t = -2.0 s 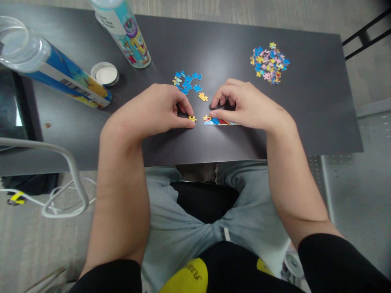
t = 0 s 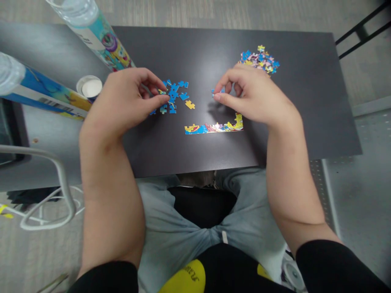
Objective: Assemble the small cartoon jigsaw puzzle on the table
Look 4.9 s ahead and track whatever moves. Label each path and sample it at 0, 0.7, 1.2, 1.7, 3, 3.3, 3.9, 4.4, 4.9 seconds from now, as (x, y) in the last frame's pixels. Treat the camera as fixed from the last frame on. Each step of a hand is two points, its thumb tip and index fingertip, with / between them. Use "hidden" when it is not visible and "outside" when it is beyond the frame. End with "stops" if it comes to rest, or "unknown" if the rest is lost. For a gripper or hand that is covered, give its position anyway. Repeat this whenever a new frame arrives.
yellow-orange edge puzzle piece: (190, 104) (185, 111) (184, 118) (187, 124) stops
yellow and teal puzzle piece: (162, 91) (162, 91) (162, 91) (162, 91) (162, 91) (163, 90) (171, 82) (189, 95) (184, 109)
left hand: (178, 102)/(168, 93) (177, 100)/(174, 97) (166, 98)/(165, 97) (162, 99)/(163, 98) (158, 93)/(156, 95) (167, 94)/(160, 91) (181, 87)/(177, 86) (203, 96)/(187, 94) (181, 85)/(167, 90)
right hand: (207, 98)/(212, 101) (184, 122)/(182, 112) (179, 124)/(186, 117) (183, 129)/(189, 120) (184, 116)/(194, 112) (203, 103)/(212, 100) (209, 104)/(211, 103) (181, 103)/(185, 97) (183, 114)/(190, 112)

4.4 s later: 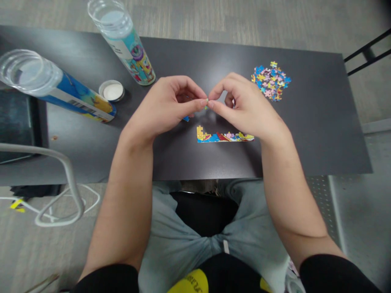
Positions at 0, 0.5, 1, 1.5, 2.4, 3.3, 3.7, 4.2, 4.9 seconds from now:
yellow and teal puzzle piece: (207, 104) (200, 117) (199, 124) (199, 127) (199, 123) stops
white, pink and blue puzzle piece: hidden hidden hidden hidden (231, 104) (230, 103) (228, 104) (216, 100) hidden
left hand: (221, 106)/(204, 103) (200, 94)/(185, 97) (199, 132)/(194, 115) (197, 132)/(194, 117) (192, 115)/(188, 109) (204, 105)/(208, 102) (186, 83)/(186, 84) (179, 98)/(175, 97) (169, 123)/(166, 117)
right hand: (198, 111)/(202, 105) (198, 121)/(205, 120) (199, 125)/(205, 126) (196, 126)/(199, 127) (229, 90)/(236, 93) (235, 108)/(229, 107) (235, 125)/(225, 111) (213, 132)/(210, 104) (204, 115)/(195, 102)

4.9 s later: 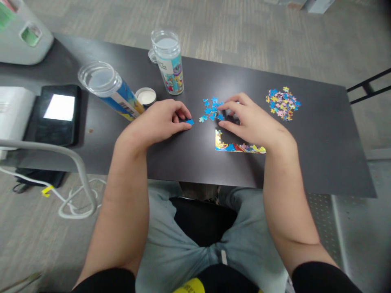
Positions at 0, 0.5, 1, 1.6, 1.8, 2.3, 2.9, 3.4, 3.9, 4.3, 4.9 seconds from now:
blue and pale green puzzle piece: (203, 119) (203, 119) (203, 118) (204, 127) (205, 128) (209, 132) (209, 135) (208, 135) (220, 125) stops
blue puzzle piece: (221, 117) (222, 118) (230, 120) (243, 122) (248, 123) (248, 123) (248, 123) (248, 123) (243, 122) (242, 123) (234, 123)
left hand: (190, 129)/(188, 123) (189, 122)/(192, 118) (199, 123)/(202, 118) (204, 132)/(204, 124) (201, 132)/(199, 128) (204, 133)/(202, 130) (201, 134)/(203, 134) (205, 138)/(202, 135) (224, 123)/(216, 121) (223, 124)/(217, 124) (217, 133)/(211, 127)
right hand: (222, 124)/(215, 113) (224, 121)/(222, 118) (233, 124)/(230, 119) (244, 128)/(244, 125) (245, 128)/(248, 124) (251, 129)/(257, 124) (256, 128)/(259, 122) (252, 128)/(250, 122) (243, 126)/(242, 124) (240, 127)/(243, 124) (235, 125)/(238, 124)

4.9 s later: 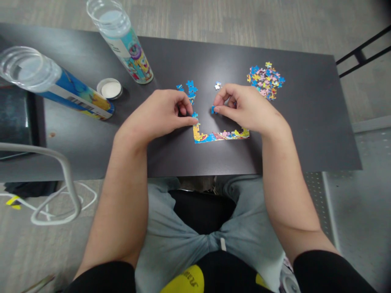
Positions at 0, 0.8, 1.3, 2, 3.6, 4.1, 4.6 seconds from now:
blue puzzle piece: (213, 110) (195, 111) stops
blue puzzle piece: (237, 102) (237, 102) (237, 102) (237, 102) (237, 102) (234, 105) (230, 108)
left hand: (197, 123)/(189, 118) (195, 125)/(187, 123) (195, 126)/(185, 123) (195, 122)/(186, 122) (181, 107)/(179, 108) (185, 104)/(180, 105) (185, 99)/(180, 100)
right hand: (214, 112)/(217, 110) (191, 110)/(195, 109) (192, 113)/(195, 112) (188, 115)/(193, 114) unknown

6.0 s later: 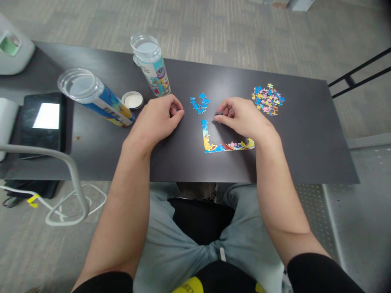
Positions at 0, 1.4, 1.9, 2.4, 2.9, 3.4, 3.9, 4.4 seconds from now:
left hand: (180, 115)/(181, 114) (182, 120)/(183, 114) (190, 111)/(190, 100) (188, 107)/(189, 100) (210, 112)/(209, 109) (203, 113)/(201, 109) (200, 121)/(199, 118) (200, 125)/(200, 120)
right hand: (214, 119)/(217, 118) (213, 122)/(214, 117) (223, 123)/(222, 118) (218, 121)/(216, 118) (215, 119)/(212, 110) (212, 126)/(210, 121) (210, 127)/(209, 124) (210, 127)/(207, 124)

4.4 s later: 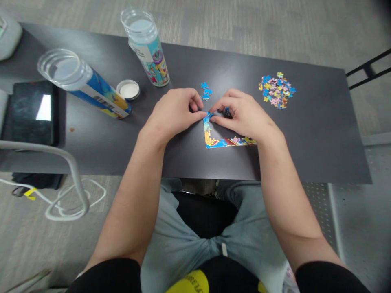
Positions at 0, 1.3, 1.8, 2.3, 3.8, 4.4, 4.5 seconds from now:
blue edge puzzle piece: hidden hidden (194, 100) (196, 103) (213, 115) stops
left hand: (201, 118)/(201, 113) (188, 100)/(189, 92) (191, 105)/(197, 99) (193, 107)/(198, 104) (208, 117)/(204, 111) stops
right hand: (211, 121)/(209, 117) (226, 110)/(220, 103) (215, 107)/(207, 98) (215, 107)/(210, 98) (216, 112)/(213, 114) (216, 117)/(213, 116) (216, 116)/(213, 116)

